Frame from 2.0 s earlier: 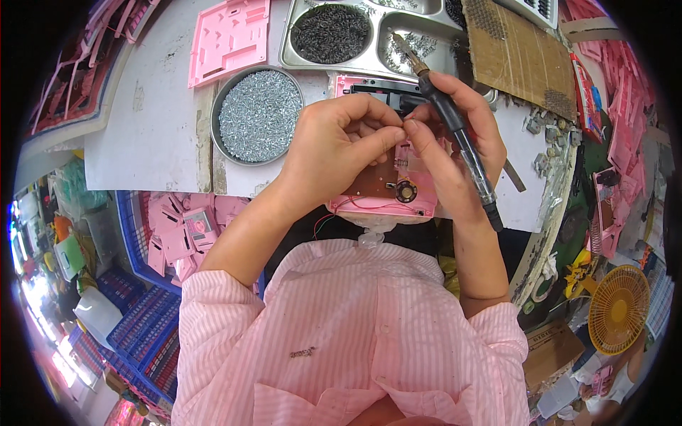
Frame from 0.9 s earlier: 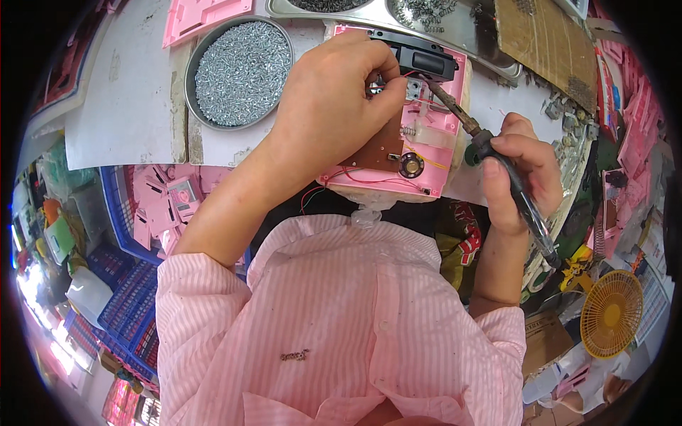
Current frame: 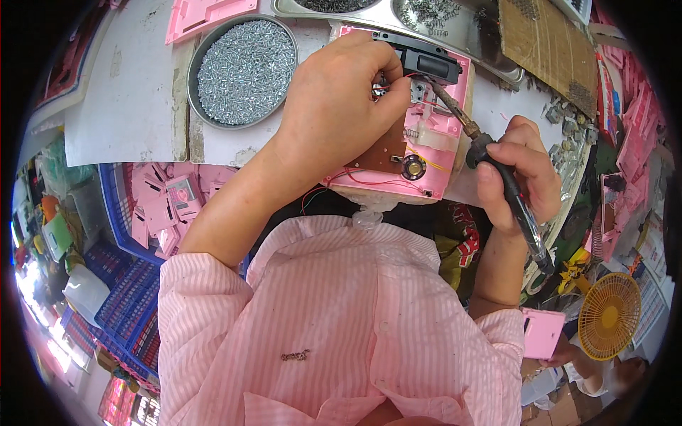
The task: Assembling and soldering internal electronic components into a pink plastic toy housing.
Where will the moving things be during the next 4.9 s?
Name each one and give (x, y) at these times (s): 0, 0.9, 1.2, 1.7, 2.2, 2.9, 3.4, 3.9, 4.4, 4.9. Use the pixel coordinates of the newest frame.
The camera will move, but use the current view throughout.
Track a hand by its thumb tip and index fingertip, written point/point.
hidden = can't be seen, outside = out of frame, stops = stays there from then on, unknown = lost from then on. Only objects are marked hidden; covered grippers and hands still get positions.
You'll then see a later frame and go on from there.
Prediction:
black-handled soldering iron: (493, 166) (501, 166) (497, 163) (495, 161) (500, 164) (502, 164) (496, 152) (496, 151) (508, 166) (526, 171)
right hand: (475, 160)/(495, 146) (483, 158)/(500, 144) (480, 156)/(497, 144) (480, 154)/(495, 140) (484, 159)/(502, 145) (490, 160)/(505, 143) (478, 147)/(490, 130) (478, 145)/(490, 128) (494, 165)/(512, 147) (512, 174)/(532, 156)

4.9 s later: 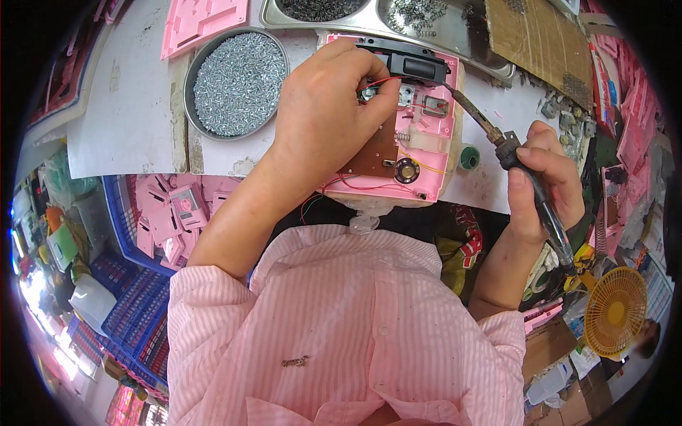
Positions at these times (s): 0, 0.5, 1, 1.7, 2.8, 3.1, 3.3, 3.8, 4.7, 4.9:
black-handled soldering iron: (519, 168) (520, 168) (545, 188) (477, 141) (479, 231) (493, 238) (496, 241) (485, 233) (594, 313) (592, 312)
thin red wire: (386, 79) (378, 80) (369, 85) stops
thin yellow wire: (427, 167) (427, 167) (428, 158) (428, 144) (415, 161) hidden hidden hidden hidden hidden
left hand: (390, 83)/(377, 78) (388, 80)/(378, 77) (414, 177)/(421, 158) (415, 148)/(412, 142) (406, 156)/(411, 147) (406, 157)/(411, 148) (405, 159)/(411, 150) (400, 165)/(411, 155) (389, 156)/(401, 149) (392, 154)/(404, 149)
right hand: (505, 172)/(525, 152) (507, 171)/(526, 149) (537, 191)/(558, 175) (438, 145)/(470, 99) (465, 224)/(472, 206) (480, 234)/(491, 215) (485, 238)/(495, 218) (472, 230)/(480, 209) (605, 303)/(600, 307) (602, 299)/(598, 301)

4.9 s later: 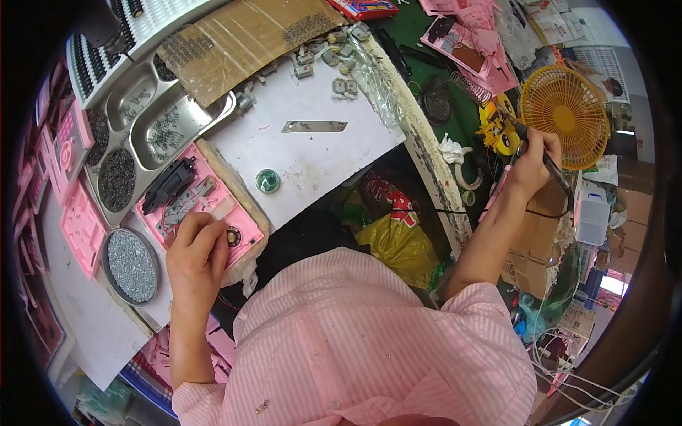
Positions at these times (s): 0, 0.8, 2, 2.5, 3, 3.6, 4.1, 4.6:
left hand: (221, 233)/(221, 225) (187, 260)/(177, 252) (202, 214)/(200, 198) (212, 220)/(207, 203) (221, 226)/(215, 202) (221, 254)/(202, 203) (219, 268)/(203, 211) (217, 270)/(204, 221)
right hand: (531, 126)/(530, 132) (239, 245)/(232, 216) (214, 180)/(228, 168) (222, 173)/(233, 163) (226, 170)/(232, 160) (235, 182)/(221, 169) outside outside

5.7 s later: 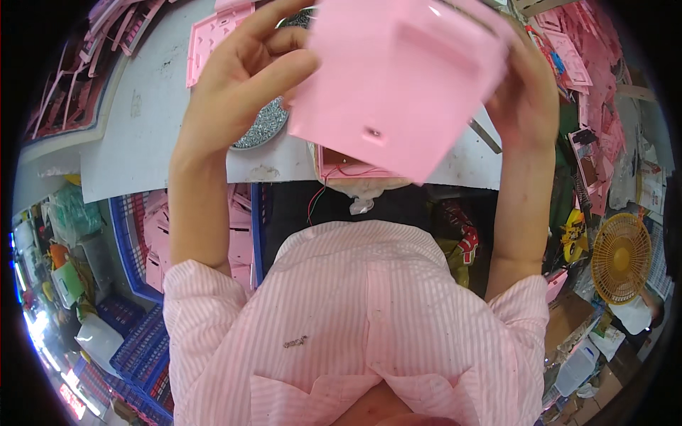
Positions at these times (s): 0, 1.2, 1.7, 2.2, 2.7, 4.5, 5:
pink plastic back cover: (396, 83) (364, 120) stops
gray electric screwdriver: hidden hidden hidden (518, 100) (519, 105) (553, 174) (527, 107)
left hand: (282, 29)/outside (331, 145)/(318, 115) (259, 101)/(253, 101) (361, 144)/(363, 137) (282, 105)/(273, 98) (407, 176)/(396, 166) (385, 147)/(371, 142)
right hand: (510, 39)/(486, 8) (409, 138)/(400, 106) outside (449, 85)/outside (448, 99)/(446, 19) (515, 170)/(523, 93) (437, 89)/(448, 66)

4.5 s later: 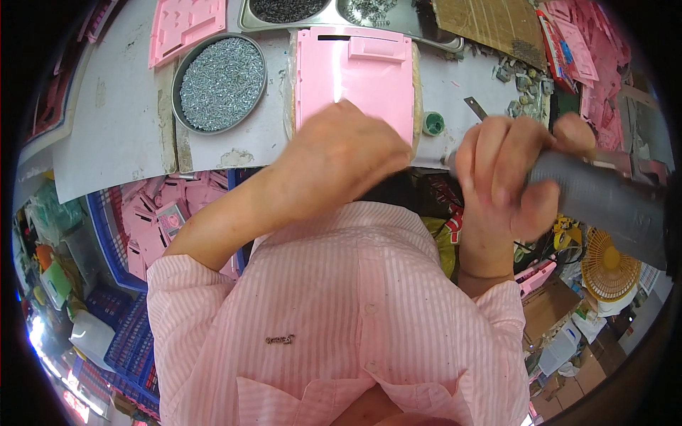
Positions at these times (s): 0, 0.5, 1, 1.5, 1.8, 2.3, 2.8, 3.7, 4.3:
gray electric screwdriver: (575, 192) (541, 96) (569, 122) (528, 10) (557, 9) outside outside outside outside
left hand: (403, 165)/(391, 154) (377, 129)/(361, 124) (391, 128)/(390, 118) (235, 86)/(226, 86) (219, 65)/(209, 72) (233, 70)/(228, 64) (308, 111)/(286, 106) (276, 71)/(266, 73) (301, 74)/(294, 68)
right hand: (551, 198)/(576, 106) (449, 68)/(466, 43) (524, 119)/(534, 17) outside outside outside unknown

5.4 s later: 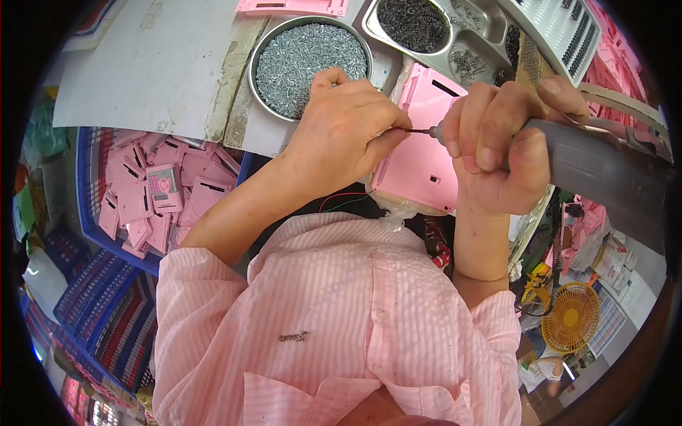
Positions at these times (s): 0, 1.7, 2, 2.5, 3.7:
gray electric screwdriver: (570, 160) (643, 127) stops
pink toy housing with electronics: hidden hidden hidden (561, 219) (463, 147)
left hand: (400, 138)/(398, 131) (136, 113)/(116, 113) outside outside (524, 266)/(533, 233)
right hand: (546, 150)/(562, 74) (579, 141)/(631, 154) (538, 191)/(568, 177) (578, 217)/(581, 219) (527, 313)/(543, 295)

